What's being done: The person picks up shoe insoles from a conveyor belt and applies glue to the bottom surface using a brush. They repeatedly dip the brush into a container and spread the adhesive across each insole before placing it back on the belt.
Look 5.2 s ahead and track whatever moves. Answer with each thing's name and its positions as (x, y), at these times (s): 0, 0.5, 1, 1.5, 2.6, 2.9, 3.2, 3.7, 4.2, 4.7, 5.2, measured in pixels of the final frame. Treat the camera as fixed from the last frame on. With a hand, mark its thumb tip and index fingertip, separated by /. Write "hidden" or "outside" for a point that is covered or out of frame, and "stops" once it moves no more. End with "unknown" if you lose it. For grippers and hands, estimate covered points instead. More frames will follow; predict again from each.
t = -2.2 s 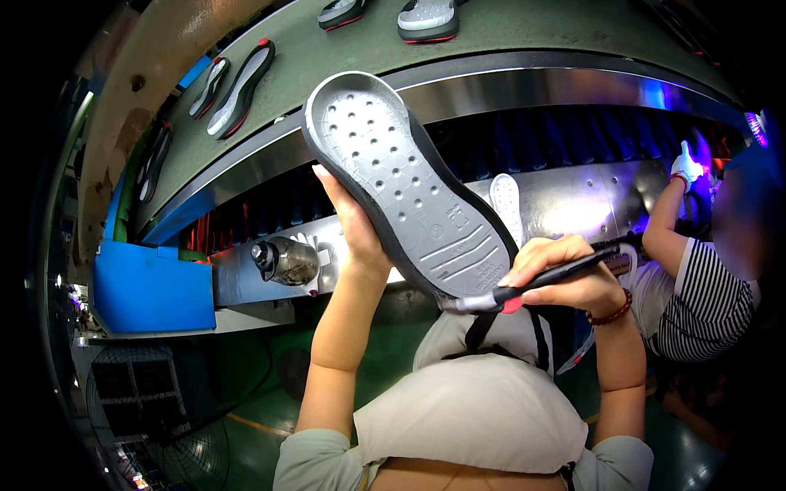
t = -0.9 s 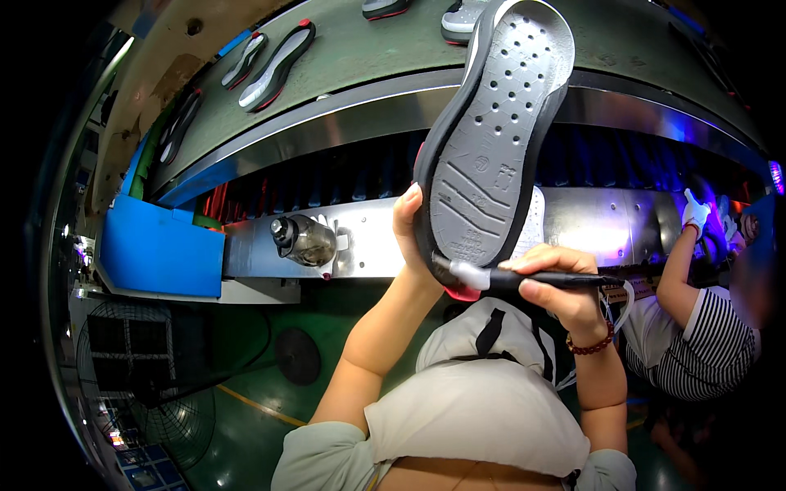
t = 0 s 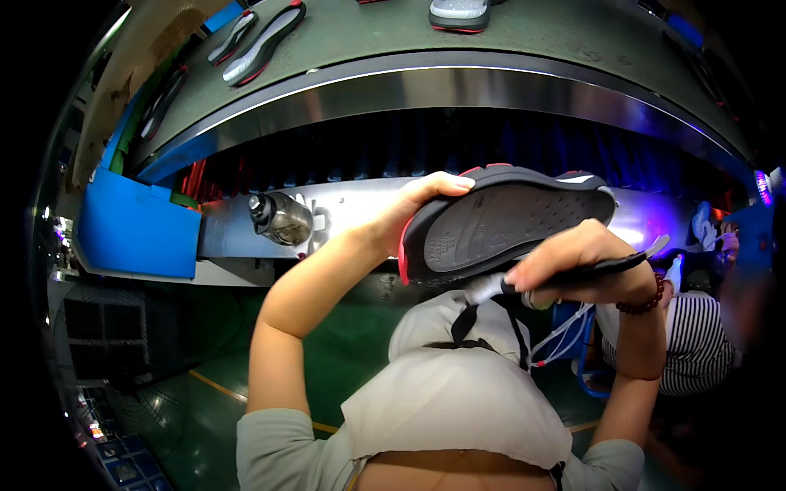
grey and black shoe sole with red tip: (504, 223) (478, 247) (426, 184) (473, 226) (423, 170) (408, 163) (418, 162) (522, 185) (488, 255) (468, 260) (480, 236)
black-handled glue brush: (559, 276) (574, 285) (564, 262) (504, 185) (528, 236) (536, 260) (535, 257) (538, 275) (561, 301) (573, 296) (536, 266)
left hand: (462, 180)/(492, 196) (441, 206)/(475, 209) (359, 159)/(427, 156) (427, 184)/(488, 188) (356, 171)/(459, 145) (338, 164)/(441, 129) (350, 166)/(444, 136) (450, 202)/(480, 204) (478, 230)/(482, 245) (426, 233)/(434, 240) (413, 234)/(428, 237)
right hand: (536, 299)/(525, 283) (554, 297)/(541, 286) (554, 274)/(554, 250) (492, 188)/(493, 175) (507, 257)/(503, 240) (515, 275)/(513, 259) (526, 272)/(522, 254) (519, 299)/(512, 283) (540, 313)/(528, 307) (555, 308)/(545, 298) (531, 274)/(521, 256)

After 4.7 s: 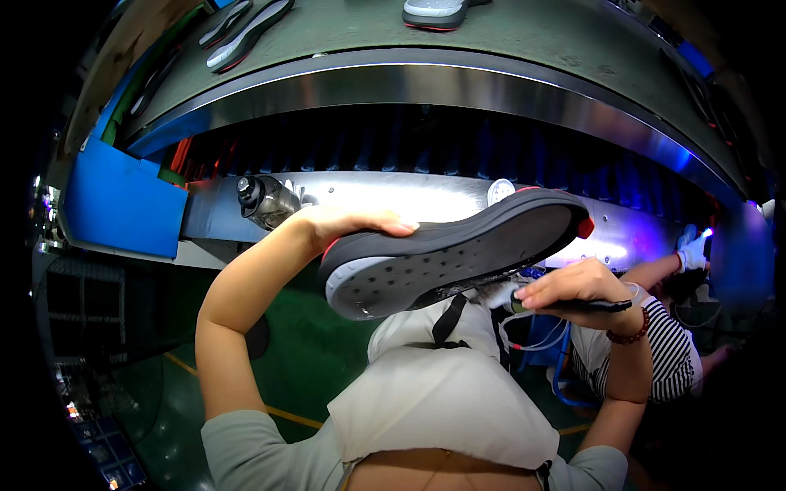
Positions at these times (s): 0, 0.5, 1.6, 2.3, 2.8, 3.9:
grey and black shoe sole with red tip: (457, 258) (468, 235) (551, 33) (541, 9) hidden hidden
black-handled glue brush: (559, 302) (524, 269) (560, 295) (531, 277) (560, 259) (586, 265)
left hand: (417, 227)/(423, 236) (401, 228)/(416, 232) (503, 18)/(550, 47) (536, 22)/outside (543, 25)/outside (664, 115)/(661, 101)
right hand: (540, 313)/(531, 302) (519, 277)/(510, 259) (560, 291)/(560, 286) (529, 270)/(528, 267) (565, 256)/(561, 252) (585, 260)/(582, 257)

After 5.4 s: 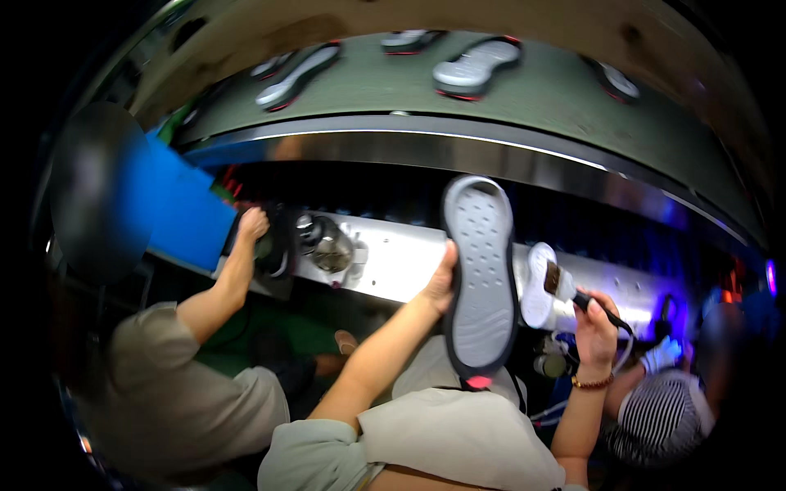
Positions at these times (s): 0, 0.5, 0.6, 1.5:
black-handled glue brush: (587, 302) (557, 275) (557, 276) (554, 282)
grey and black shoe sole with red tip: (479, 280) (502, 287) (504, 286) (503, 298)
left hand: (447, 240)/(497, 243) (455, 244)/(511, 240) (458, 245)/(512, 240) (456, 253)/(514, 251)
right hand: (592, 307)/(591, 292) (560, 278)/(555, 266) (561, 281)/(557, 267) (554, 287)/(552, 271)

